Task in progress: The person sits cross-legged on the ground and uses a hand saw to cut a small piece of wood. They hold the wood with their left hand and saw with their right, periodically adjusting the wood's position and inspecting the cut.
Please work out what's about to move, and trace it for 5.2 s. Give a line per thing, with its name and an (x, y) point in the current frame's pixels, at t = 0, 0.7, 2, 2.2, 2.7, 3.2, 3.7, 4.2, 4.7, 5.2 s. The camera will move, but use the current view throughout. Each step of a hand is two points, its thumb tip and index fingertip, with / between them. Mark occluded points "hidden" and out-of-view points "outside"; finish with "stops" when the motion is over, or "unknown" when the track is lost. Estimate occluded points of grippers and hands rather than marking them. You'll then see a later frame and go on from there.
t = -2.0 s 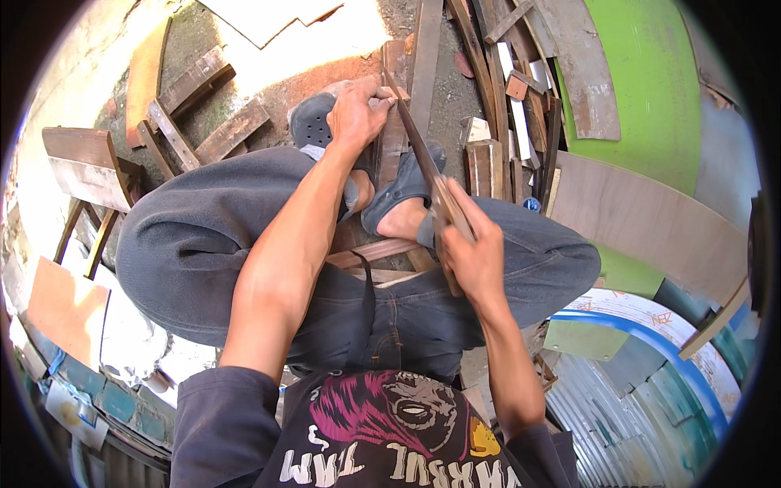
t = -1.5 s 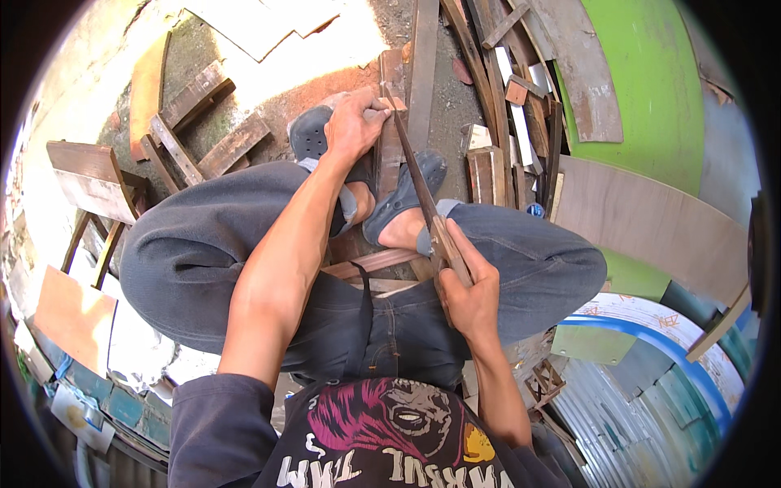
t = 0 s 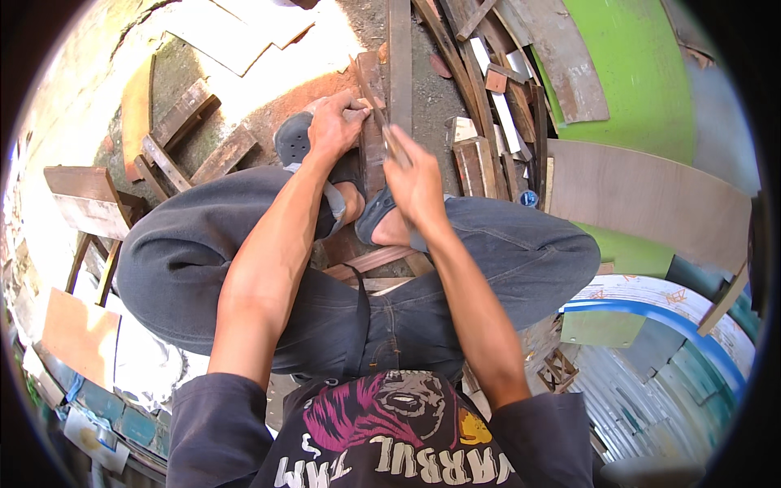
hand saw with wooden handle: (386, 132) (385, 171) (390, 174) (378, 128) (389, 177) (396, 198) (386, 169) (374, 106) (374, 107) (378, 147)
right hand: (401, 180)/(401, 146) (403, 211)/(407, 172) (410, 214)/(411, 176) (396, 183)/(400, 146) (410, 230)/(412, 191) (408, 241)/(410, 204) (399, 208)/(405, 173) (391, 183)/(396, 147) (386, 168)/(393, 134) (396, 210)/(402, 173)

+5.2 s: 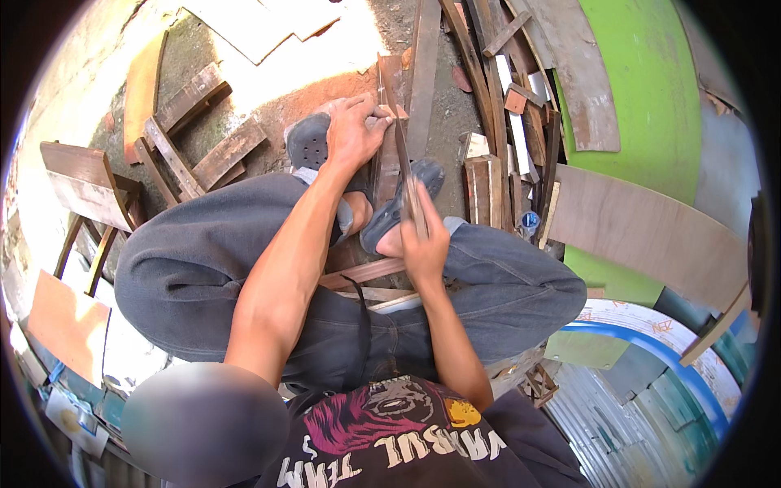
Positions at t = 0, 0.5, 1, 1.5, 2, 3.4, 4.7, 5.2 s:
hand saw with wooden handle: (404, 161) (408, 203) (405, 185) (407, 119) (402, 128) (408, 196) (408, 174) (413, 133)
right hand: (413, 229)/(424, 192) (409, 246)/(420, 210) (407, 228)/(419, 192) (404, 192)/(416, 157) (407, 194)/(418, 159) (412, 237)/(421, 204) (411, 216)/(421, 182) (407, 198)/(420, 166)

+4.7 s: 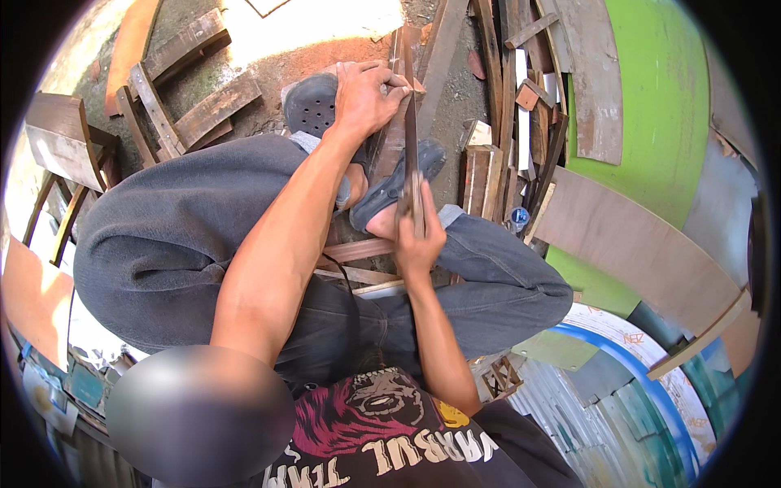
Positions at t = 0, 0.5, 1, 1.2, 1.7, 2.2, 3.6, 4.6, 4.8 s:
hand saw with wooden handle: (411, 152) (422, 111) (419, 99) (403, 170) (422, 201) (480, 268) (459, 217) (445, 143) (454, 194)
small wood piece being cut: (404, 84) (412, 86) (405, 84) (394, 81) (394, 74) (394, 76) (388, 77) (401, 87) (400, 81)
left hand: (406, 92)/(399, 86) (412, 91)/(408, 88) (408, 88)/(402, 83) (396, 86)/(391, 82) (395, 78)/(387, 73) (387, 88)/(386, 74) (390, 83)/(382, 69) (397, 95)/(391, 88) (401, 92)/(399, 84)
right hand: (409, 198)/(424, 164) (406, 178)/(423, 146) (413, 150)/(429, 118) (400, 214)/(413, 178) (419, 252)/(435, 216) (479, 345)/(496, 306) (457, 274)/(467, 238) (458, 194)/(460, 164) (473, 243)/(473, 210)

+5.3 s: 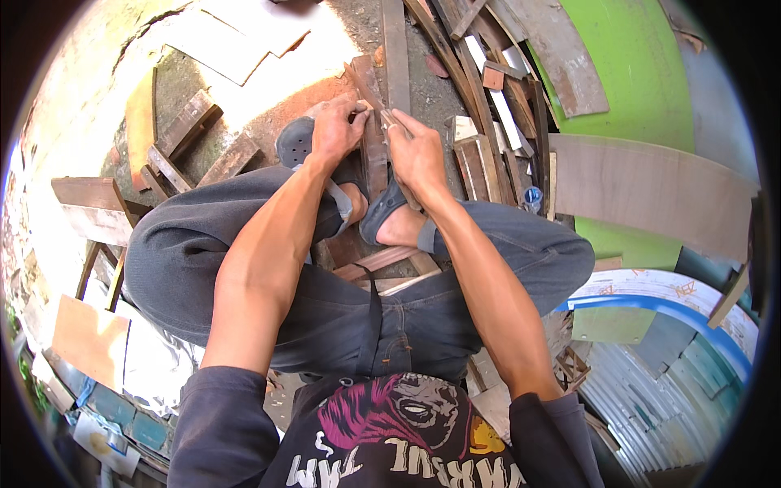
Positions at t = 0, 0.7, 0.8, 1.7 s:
hand saw with wooden handle: (383, 115) (401, 170) (401, 165) (386, 143)
left hand: (370, 119)/(366, 114) (362, 101)/(351, 104) (360, 102)/(350, 106) (360, 111)/(356, 120)
right hand: (396, 134)/(400, 123) (417, 198)/(413, 175) (417, 196)/(412, 171) (399, 154)/(400, 142)

